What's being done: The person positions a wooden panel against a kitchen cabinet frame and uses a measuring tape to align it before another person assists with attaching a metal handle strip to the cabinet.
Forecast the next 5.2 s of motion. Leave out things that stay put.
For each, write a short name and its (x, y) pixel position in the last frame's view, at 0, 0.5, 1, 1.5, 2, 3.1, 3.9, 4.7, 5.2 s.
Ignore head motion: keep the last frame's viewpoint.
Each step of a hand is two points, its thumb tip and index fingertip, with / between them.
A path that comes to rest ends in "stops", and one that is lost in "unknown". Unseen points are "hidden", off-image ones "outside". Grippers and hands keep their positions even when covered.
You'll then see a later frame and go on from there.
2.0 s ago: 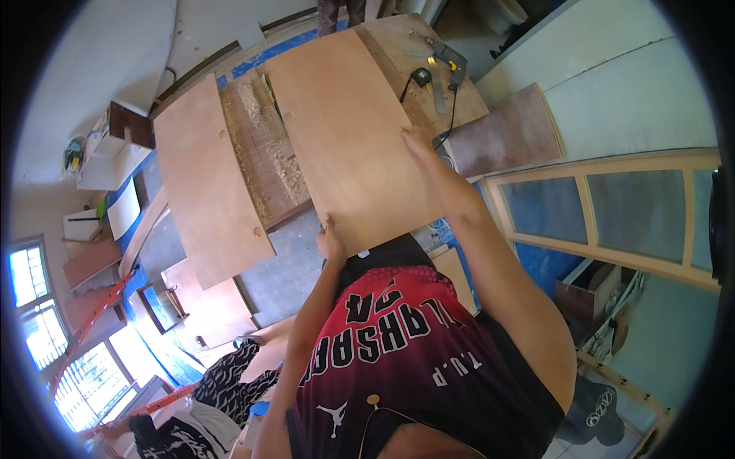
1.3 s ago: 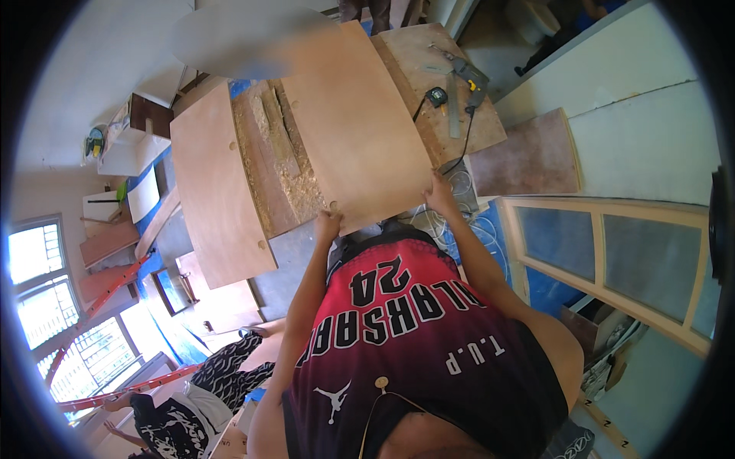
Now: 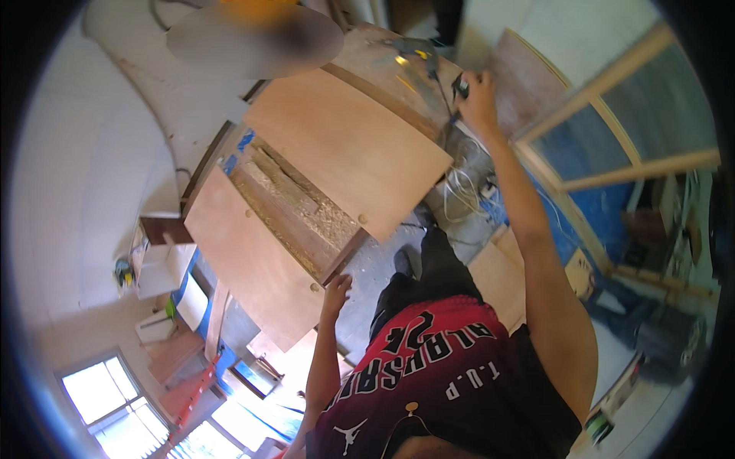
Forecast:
black tape measure with green blade: (462, 87) (449, 308) (559, 290) (621, 271) (654, 210) (661, 70) hidden hidden hidden
left hand: (352, 277)/(352, 277) (461, 284)/(477, 286) (557, 304)/(563, 288) (619, 281)/(623, 264) (658, 201)/(654, 206) (660, 61)/(659, 66) unknown
right hand: (459, 97)/(461, 79) (455, 318)/(449, 296) (568, 301)/(570, 293) (628, 273)/(626, 272) (672, 230)/(669, 228) (664, 121)/(664, 120) (651, 55)/(651, 54) unknown

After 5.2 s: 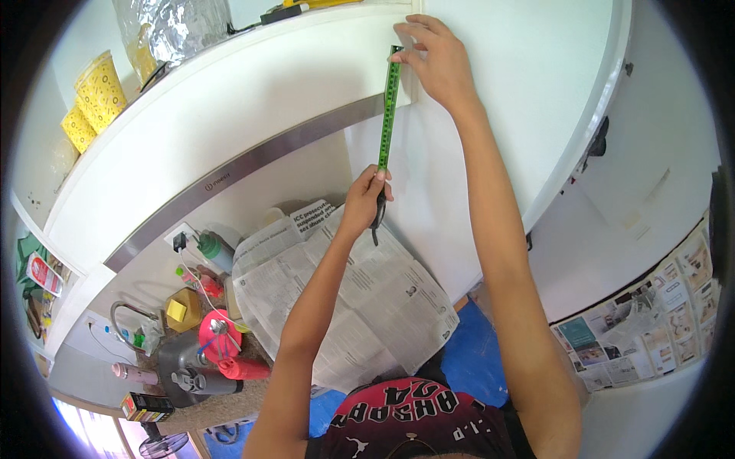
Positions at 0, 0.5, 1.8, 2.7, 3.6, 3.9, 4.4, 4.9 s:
black tape measure with green blade: (379, 207) (398, 192) (400, 141) (398, 136) (403, 140) stops
left hand: (384, 169)/(390, 179) (393, 150)/(402, 162) outside outside (401, 1)/outside outside outside outside
right hand: (398, 49)/(401, 28) (416, 122)/(426, 101) (399, 125)/(391, 124) (407, 112)/(400, 111) (414, 117)/(418, 112) stops

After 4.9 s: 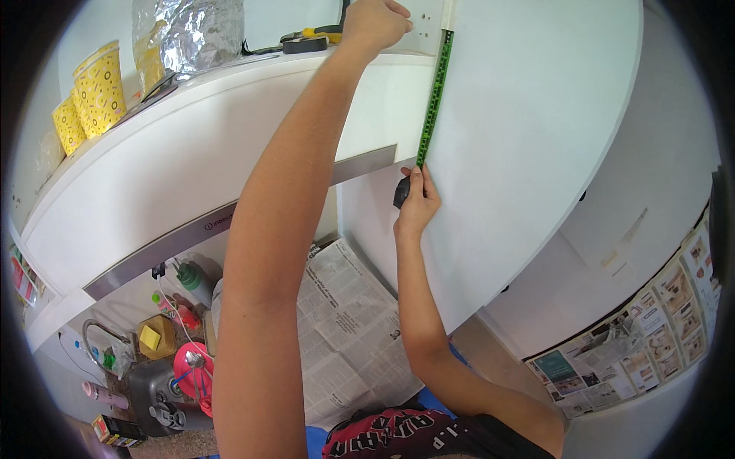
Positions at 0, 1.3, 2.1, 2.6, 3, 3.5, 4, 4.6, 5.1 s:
black tape measure with green blade: (403, 192) (403, 182) (413, 237) (391, 401) (419, 413) (441, 426) (436, 410) (442, 423) (445, 410)
left hand: (412, 27)/(404, 19) (442, 31)/(427, 22) (456, 46)/(449, 32) (279, 387)/(270, 372) outside outside (432, 446)/(423, 447) (438, 434)/(430, 430) (442, 420)/(433, 417)
right hand: (416, 169)/(417, 161) (410, 163)/(416, 160) (415, 213)/(413, 198) (394, 387)/(377, 372) (417, 414)/(396, 412) (433, 427)/(417, 423) (432, 412)/(420, 406) (446, 434)/(429, 426) (448, 418)/(433, 412)

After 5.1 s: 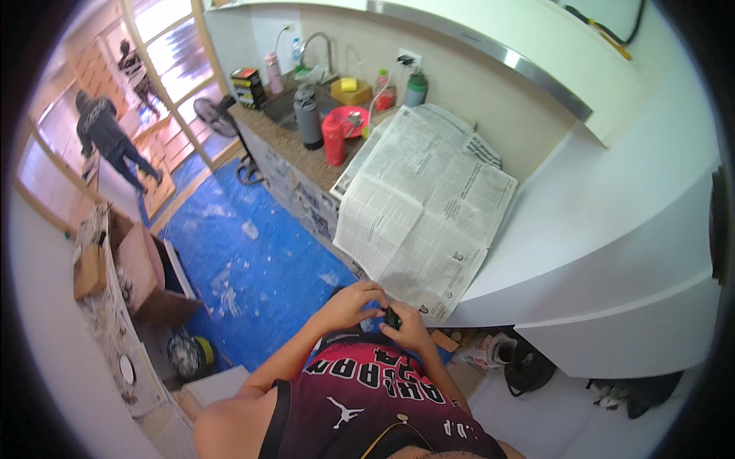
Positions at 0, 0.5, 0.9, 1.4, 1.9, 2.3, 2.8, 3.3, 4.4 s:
black tape measure with green blade: (392, 318) (358, 312) (314, 272) (206, 228) (193, 175) (167, 163) (180, 80) hidden hidden
left hand: (380, 313)/(384, 302) (352, 312)/(346, 302) (304, 271)/(300, 265) (201, 231)/(199, 231) (164, 188)/(163, 184) (148, 203)/(148, 204) (137, 163)/(138, 164) (151, 134)/(154, 133) (157, 148)/(160, 151)
right hand: (381, 327)/(386, 310) (348, 321)/(352, 308) (310, 283)/(310, 273) (205, 242)/(205, 232) (191, 181)/(190, 178) (163, 167)/(167, 166) (180, 80)/(181, 79) outside (250, 1)/outside

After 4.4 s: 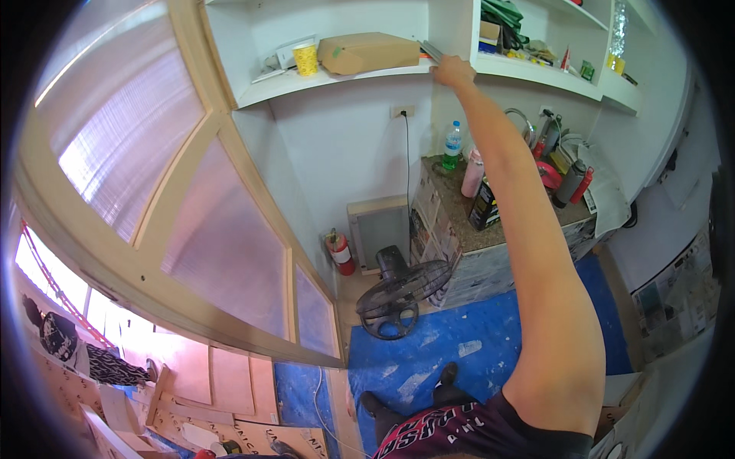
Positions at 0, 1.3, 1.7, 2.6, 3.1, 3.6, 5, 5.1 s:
black tape measure with green blade: hidden (578, 352) (606, 372) (632, 277) (645, 257) (635, 230) (633, 220) (633, 219)
silver metal handle strip: (433, 53) (557, 298) (587, 253) (617, 214) (630, 140) (631, 95) stops
left hand: (343, 421)/(341, 419) (552, 287)/(547, 288) (586, 270)/(581, 262) (615, 225)/(616, 208) (625, 147)/(630, 136) (627, 97)/(632, 93) stops
right hand: (434, 66)/(444, 61) (565, 358)/(568, 351) (603, 364)/(612, 357) (630, 271)/(629, 271) (642, 251)/(641, 252) (634, 229)/(632, 230) (631, 219)/(629, 220) (631, 218)/(629, 219)

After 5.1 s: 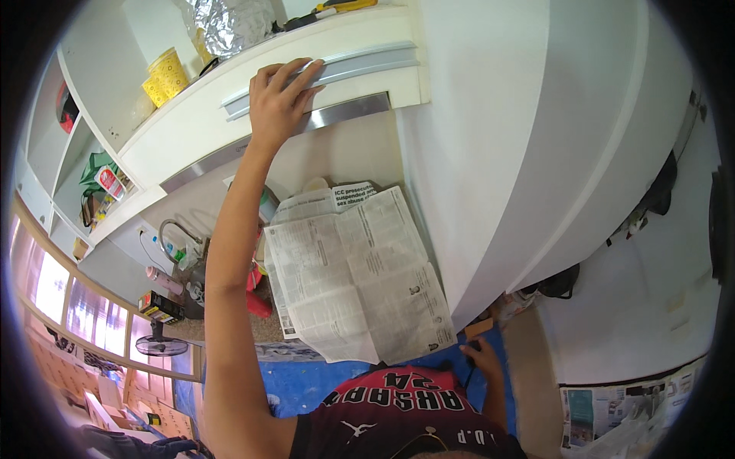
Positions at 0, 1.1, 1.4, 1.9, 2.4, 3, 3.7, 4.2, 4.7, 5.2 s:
black tape measure with green blade: (473, 347) (466, 331) (464, 328) (457, 330) (454, 330) (431, 323) hidden hidden hidden hidden
silver metal handle strip: (319, 72) (317, 70) (315, 73) (317, 76) (318, 72) (326, 88) (328, 87) (329, 89) (351, 73) (329, 85)
left hand: (315, 88)/(321, 62) (329, 82)/(330, 60) (327, 86)/(328, 62) (318, 86)/(321, 61) (321, 85)/(322, 61) (323, 98)/(327, 74) (324, 104)/(326, 78) (324, 103)/(326, 77) (332, 98)/(333, 73) (332, 100)/(333, 75)
right hand: (461, 348)/(466, 344) (455, 336)/(459, 330) (453, 335)/(458, 329) (444, 337)/(451, 330) (440, 339)/(447, 331) (419, 330)/(423, 322) (413, 378)/(408, 378) (420, 386)/(415, 387) (427, 386)/(418, 379) (465, 374)/(457, 367)

